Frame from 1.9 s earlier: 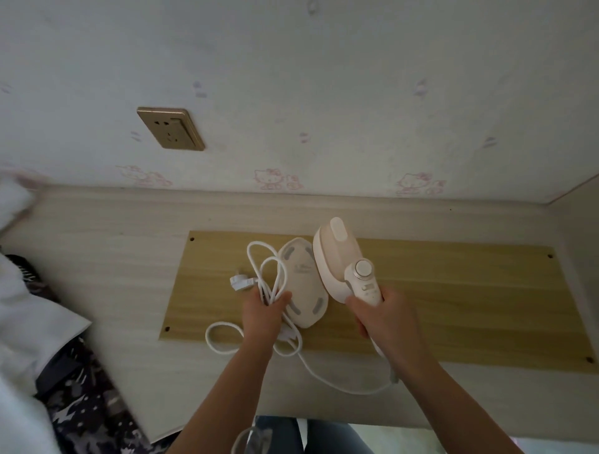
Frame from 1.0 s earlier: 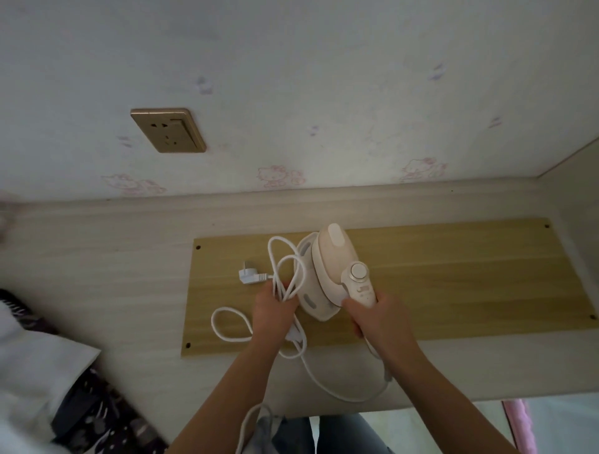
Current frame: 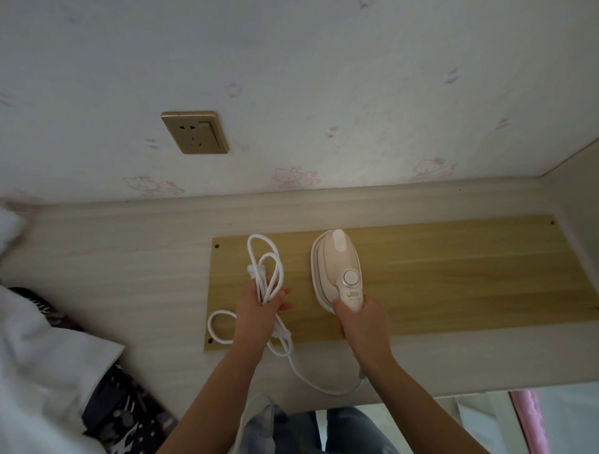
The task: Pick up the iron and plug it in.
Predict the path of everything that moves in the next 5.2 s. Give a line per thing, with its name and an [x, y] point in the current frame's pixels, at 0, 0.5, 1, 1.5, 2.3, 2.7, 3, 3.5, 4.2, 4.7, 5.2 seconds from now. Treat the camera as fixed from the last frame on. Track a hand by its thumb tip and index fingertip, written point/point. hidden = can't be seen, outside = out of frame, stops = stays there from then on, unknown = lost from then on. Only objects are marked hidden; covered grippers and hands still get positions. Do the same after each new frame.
small cream handheld iron: [343, 274] [346, 276] [333, 285] stops
white plug with power cord: [256, 271] [256, 261] [265, 245] [311, 204] [320, 139] [298, 130] [289, 146] [254, 146] [212, 155] [200, 154] [195, 157]
left hand: [280, 291]/[278, 282] [276, 283]/[275, 274] [279, 287]/[281, 280] [256, 273]/[252, 265] [222, 252]/[226, 248] [193, 266]/[202, 270] [146, 268]/[160, 275] [153, 292]/[159, 288] [180, 169]/[186, 165] [198, 155]/[188, 149] [188, 167]/[184, 151]
right hand: [334, 302]/[339, 309] [351, 289]/[357, 301] [276, 246]/[267, 272] [303, 220]/[297, 220] [331, 154]/[318, 147] [311, 142]/[301, 134] [291, 165]/[290, 158] [258, 167]/[242, 168] [216, 176]/[221, 162] [198, 168]/[218, 168] [199, 174]/[207, 173]

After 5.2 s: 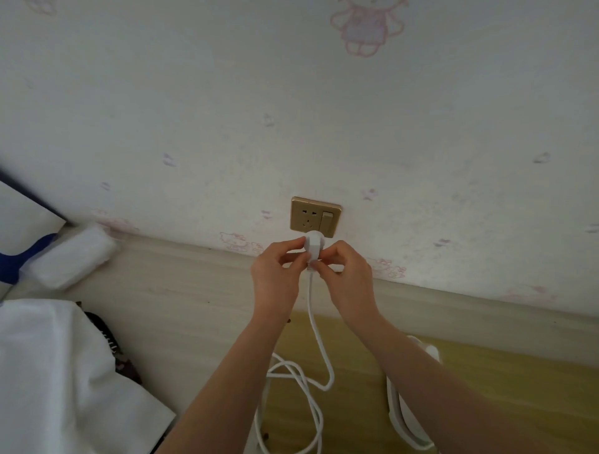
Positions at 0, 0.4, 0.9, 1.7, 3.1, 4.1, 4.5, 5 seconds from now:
white plug with power cord: [314, 243] [307, 236] [307, 239] [307, 232] stops
left hand: [305, 252]/[305, 236] [297, 245]/[296, 231] [298, 247]/[297, 235] [299, 238]/[299, 226] [299, 272]/[299, 252] outside outside outside
right hand: [311, 260]/[319, 260] [305, 251]/[311, 251] [310, 251]/[312, 250] [312, 237]/[317, 230] [331, 276]/[334, 261] outside outside unknown

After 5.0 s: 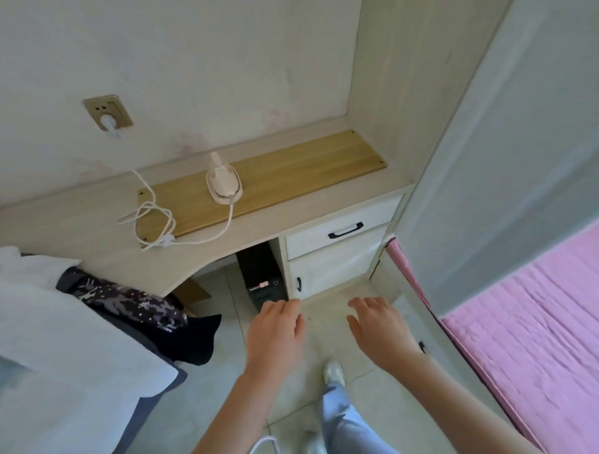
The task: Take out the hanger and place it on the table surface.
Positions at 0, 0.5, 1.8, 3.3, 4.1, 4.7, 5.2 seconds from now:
left hand: [301, 317]/[300, 310] [380, 370]/[382, 354] outside [569, 17]/[558, 5] outside outside outside
right hand: [349, 312]/[348, 297] [448, 387]/[449, 373] outside [590, 29]/[584, 37] outside outside outside

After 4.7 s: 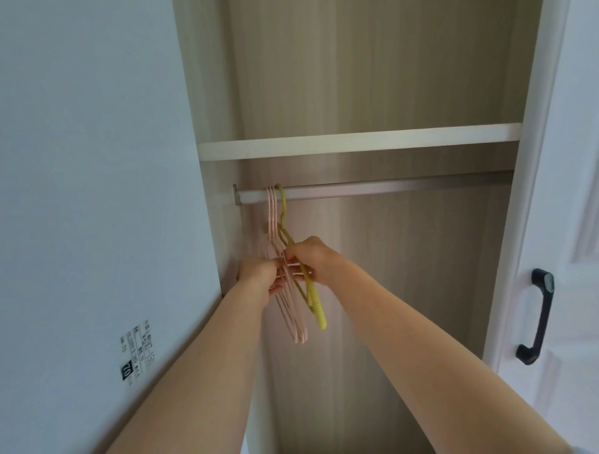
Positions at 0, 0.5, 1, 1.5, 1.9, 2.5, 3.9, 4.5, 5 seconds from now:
bunch of pink and yellow hangers: [292, 270] [294, 269] [305, 252] [336, 308] outside outside hidden hidden hidden
left hand: [283, 262]/[285, 265] [276, 267]/[281, 265] [280, 251]/[287, 244] [309, 298]/[316, 295] [340, 451]/[353, 449] outside unknown
right hand: [284, 258]/[284, 258] [295, 256]/[291, 256] [313, 237]/[306, 238] [348, 286]/[336, 287] [391, 419]/[376, 426] outside unknown

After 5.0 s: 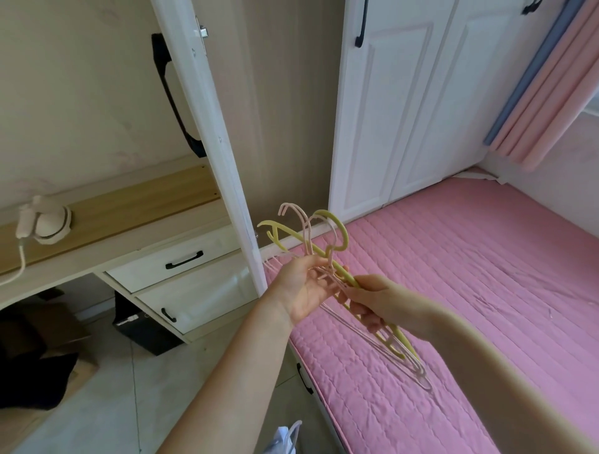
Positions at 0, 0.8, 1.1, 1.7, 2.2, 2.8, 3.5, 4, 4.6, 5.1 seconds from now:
bunch of pink and yellow hangers: [341, 286] [294, 214] [265, 172] [287, 132] [333, 130] [390, 100] [399, 53] [383, 46] [371, 39] [369, 40]
white wardrobe door with black handle: [204, 122] [204, 122] [205, 102] [218, 78] [240, 47] [281, 27] [281, 15] [267, 18] [261, 16] [261, 17]
left hand: [331, 264]/[337, 258] [155, 122]/[162, 117] [163, 89]/[167, 74] [198, 97]/[200, 75] [261, 84]/[260, 65] [342, 62]/[345, 56] [355, 48]/[362, 16] [320, 53]/[332, 32] [316, 59]/[328, 31] [314, 62]/[327, 32]
right hand: [347, 290]/[342, 306] [269, 218]/[289, 228] [220, 183]/[252, 181] [241, 170]/[266, 163] [292, 155]/[313, 155] [355, 117]/[369, 119] [363, 73]/[370, 72] [352, 63]/[356, 62] [339, 57]/[343, 56] [338, 58]/[343, 56]

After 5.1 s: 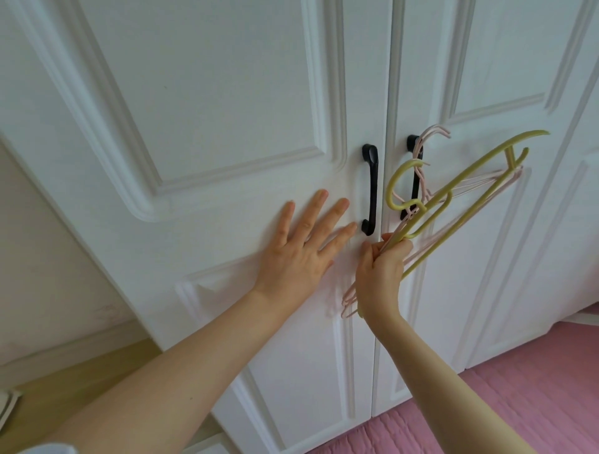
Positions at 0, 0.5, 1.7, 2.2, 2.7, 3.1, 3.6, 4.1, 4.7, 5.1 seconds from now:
bunch of pink and yellow hangers: [427, 217] [446, 243] hidden outside outside outside [49, 388] [95, 348] [161, 322] [171, 321]
white wardrobe door with black handle: [239, 206] [237, 221] [130, 343] [130, 343] [130, 343] [130, 343] [130, 343] hidden hidden hidden
left hand: [332, 253]/[351, 215] [306, 269]/[332, 231] outside outside outside outside [32, 395]/[25, 404] [91, 354]/[93, 354] [149, 361]/[151, 344] [169, 370]/[168, 344]
right hand: [373, 241]/[381, 236] [383, 275]/[399, 264] unknown

